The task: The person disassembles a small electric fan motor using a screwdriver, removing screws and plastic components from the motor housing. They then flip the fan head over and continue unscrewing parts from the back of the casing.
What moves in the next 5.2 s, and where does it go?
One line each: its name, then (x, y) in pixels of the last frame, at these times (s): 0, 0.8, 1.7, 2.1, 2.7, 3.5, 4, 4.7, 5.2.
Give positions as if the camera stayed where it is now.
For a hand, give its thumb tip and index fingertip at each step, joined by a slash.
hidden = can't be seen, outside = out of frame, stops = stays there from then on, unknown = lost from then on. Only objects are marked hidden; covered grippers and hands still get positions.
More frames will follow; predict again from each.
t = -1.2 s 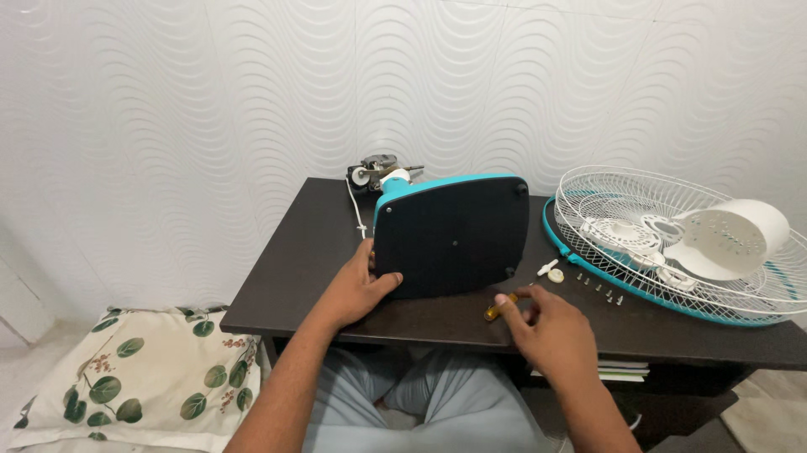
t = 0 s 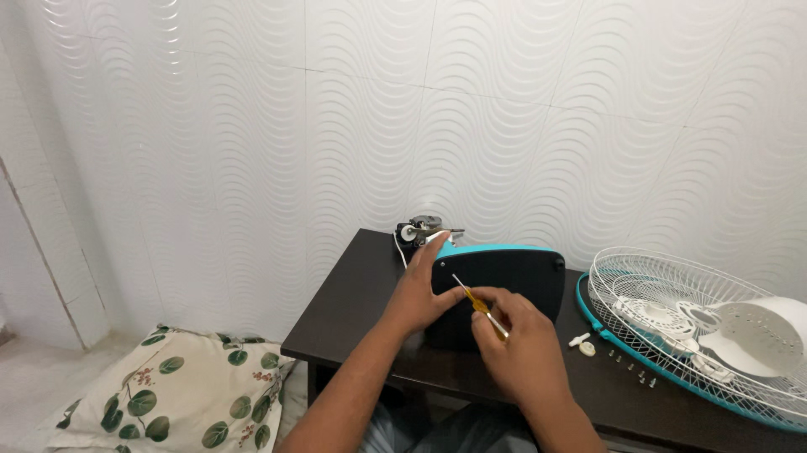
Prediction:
yellow-handled screwdriver: (480, 307) (464, 294) (467, 293) (467, 293) (461, 284) (461, 282) (462, 280) (472, 294) (459, 296)
right hand: (476, 313)/(475, 289) (460, 303)/(458, 275) (462, 302)/(460, 272) (464, 302)/(462, 276) (452, 286)/(465, 278) (453, 283)/(464, 281) (465, 271)/(473, 293) (480, 287)/(460, 304) (461, 276)/(448, 287)

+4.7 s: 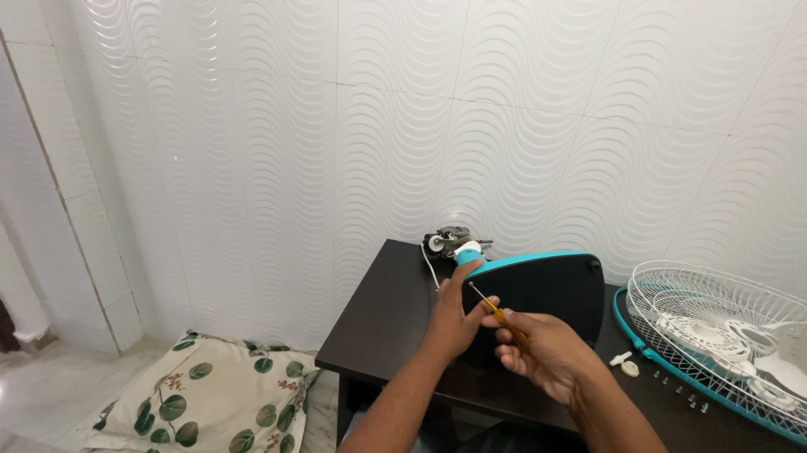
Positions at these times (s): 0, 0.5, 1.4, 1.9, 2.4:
right hand: (508, 309)/(487, 326) (489, 298)/(476, 309) (497, 300)/(472, 304) (496, 304)/(473, 307) (480, 309)/(491, 323)

